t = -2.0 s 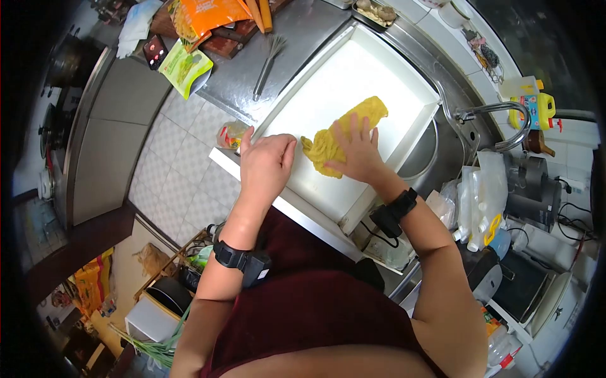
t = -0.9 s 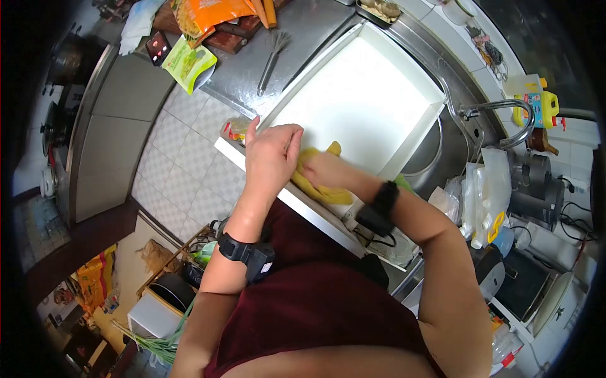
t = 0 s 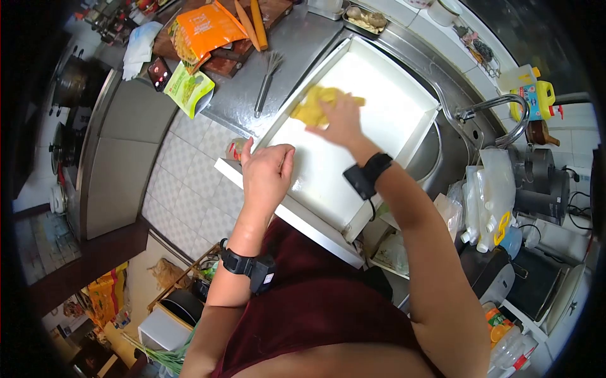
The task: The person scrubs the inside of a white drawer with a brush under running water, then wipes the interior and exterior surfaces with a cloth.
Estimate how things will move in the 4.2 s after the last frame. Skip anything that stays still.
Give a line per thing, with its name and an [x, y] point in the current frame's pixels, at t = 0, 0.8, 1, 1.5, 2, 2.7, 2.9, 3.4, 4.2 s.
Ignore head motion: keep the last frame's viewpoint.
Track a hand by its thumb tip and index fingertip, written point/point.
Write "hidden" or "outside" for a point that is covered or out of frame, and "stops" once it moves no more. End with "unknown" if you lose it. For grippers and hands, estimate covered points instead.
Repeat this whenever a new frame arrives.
yellow cloth: [318, 106] [267, 133] [314, 84] [355, 41] [402, 82] [428, 132] [405, 164] [368, 216] [300, 230]
white drawer: [341, 141] [340, 130] [337, 129] [343, 129] [349, 127] [355, 140] [362, 143] [361, 150] [347, 147]
left hand: [290, 152]/[290, 151] [284, 144]/[276, 136] [289, 147]/[279, 136] [297, 156]/[288, 138] [301, 149]/[290, 133] [303, 150]/[295, 137] [308, 148]/[302, 135] [310, 162]/[305, 150] [314, 164]/[311, 156]
right hand: [309, 127]/[321, 100] [283, 131]/[264, 126] [328, 82]/[311, 71] [365, 41]/[364, 27] [415, 91]/[417, 83] [428, 149]/[422, 132] [408, 184]/[401, 165] [361, 244]/[348, 231] [309, 245]/[303, 232]

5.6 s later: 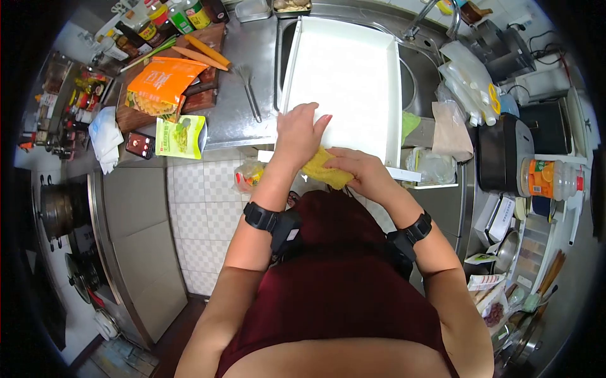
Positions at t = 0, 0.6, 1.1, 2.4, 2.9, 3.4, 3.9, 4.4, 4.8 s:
yellow cloth: [325, 170] [441, 192] [401, 190] [310, 182] [404, 195] [371, 181] [289, 169] [309, 172] [294, 169]
white drawer: [343, 94] [350, 100] [351, 103] [349, 102] [353, 102] stops
left hand: [325, 118]/[310, 108] [323, 114]/[317, 121] [333, 122]/[320, 120] [328, 125]/[318, 129] [330, 124]/[319, 129] [343, 154]/[331, 153] stops
right hand: [349, 178]/[330, 164] [437, 205]/[442, 194] [392, 203]/[400, 191] [328, 193]/[317, 178] [416, 199]/[413, 189] [394, 181]/[367, 171] [312, 165]/[280, 158] [358, 182]/[318, 163] [324, 167]/[285, 154]

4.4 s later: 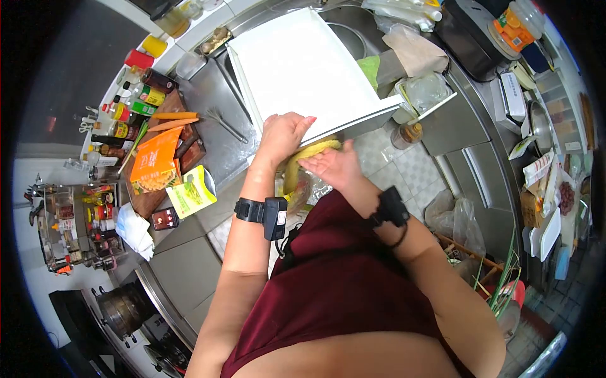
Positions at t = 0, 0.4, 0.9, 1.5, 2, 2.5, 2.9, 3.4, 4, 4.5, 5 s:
yellow cloth: [305, 155] [294, 162] [294, 159] [323, 141] [372, 129] [382, 118] [390, 114] [376, 123] [375, 136] [353, 146] [334, 143]
white drawer: [297, 76] [298, 75] [301, 72] [306, 70] [309, 67] [307, 69] [308, 68] [315, 74] [307, 76] [271, 83] [266, 87]
left hand: [314, 119]/[304, 125] [314, 118]/[305, 126] [312, 118]/[304, 127] [312, 117]/[306, 129] [314, 119]/[299, 134] [314, 120]/[300, 135] [313, 121]/[301, 136] [317, 124]/[302, 133] [325, 136]/[304, 130] [322, 137]/[302, 132] [318, 133]/[303, 133]
right hand: [352, 137]/[308, 143] [319, 145]/[279, 154] [321, 147]/[279, 150] [372, 121]/[322, 115] [406, 121]/[374, 111] [392, 108]/[382, 102] [377, 108]/[384, 104] [374, 124]/[379, 118] [381, 131]/[381, 125] [371, 120]/[361, 115] [347, 121]/[345, 105]

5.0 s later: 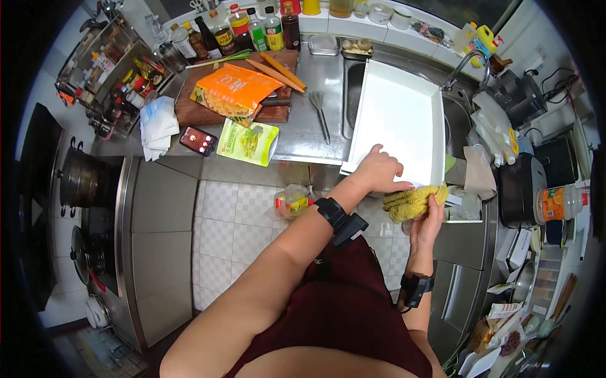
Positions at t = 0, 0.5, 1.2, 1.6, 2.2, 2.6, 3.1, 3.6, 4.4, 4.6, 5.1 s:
yellow cloth: [412, 202] [405, 191] [400, 183] [403, 185] [400, 188] [395, 189] [395, 189] [398, 189] stops
white drawer: [400, 128] [401, 123] [415, 127] [419, 129] [413, 125] [392, 118] [388, 120] [407, 126] [431, 145] stops
left hand: [410, 188]/[394, 178] [408, 173]/[402, 176] [406, 176]/[399, 174] [406, 177]/[396, 174] [407, 179]/[398, 177] [407, 179]/[395, 177] [407, 179]/[395, 178] [407, 177]/[400, 175] [407, 177]/[393, 176] [410, 179]/[395, 177] [407, 174]/[396, 176]
right hand: [433, 196]/[436, 184] [423, 178]/[420, 169] [410, 167]/[405, 171] [412, 168]/[406, 167] [417, 169]/[411, 170] [418, 167]/[411, 172] [420, 167]/[412, 171] [416, 170]/[410, 171] stops

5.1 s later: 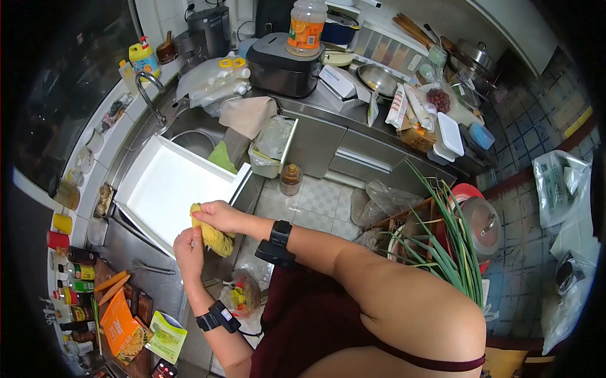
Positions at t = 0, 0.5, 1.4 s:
yellow cloth: [213, 235] [216, 224] [226, 207]
left hand: [197, 228]/[200, 236] [203, 231]/[203, 231] [210, 210]/[212, 213]
right hand: [193, 215]/[201, 223] [203, 216]/[210, 215] [215, 201]/[220, 203]

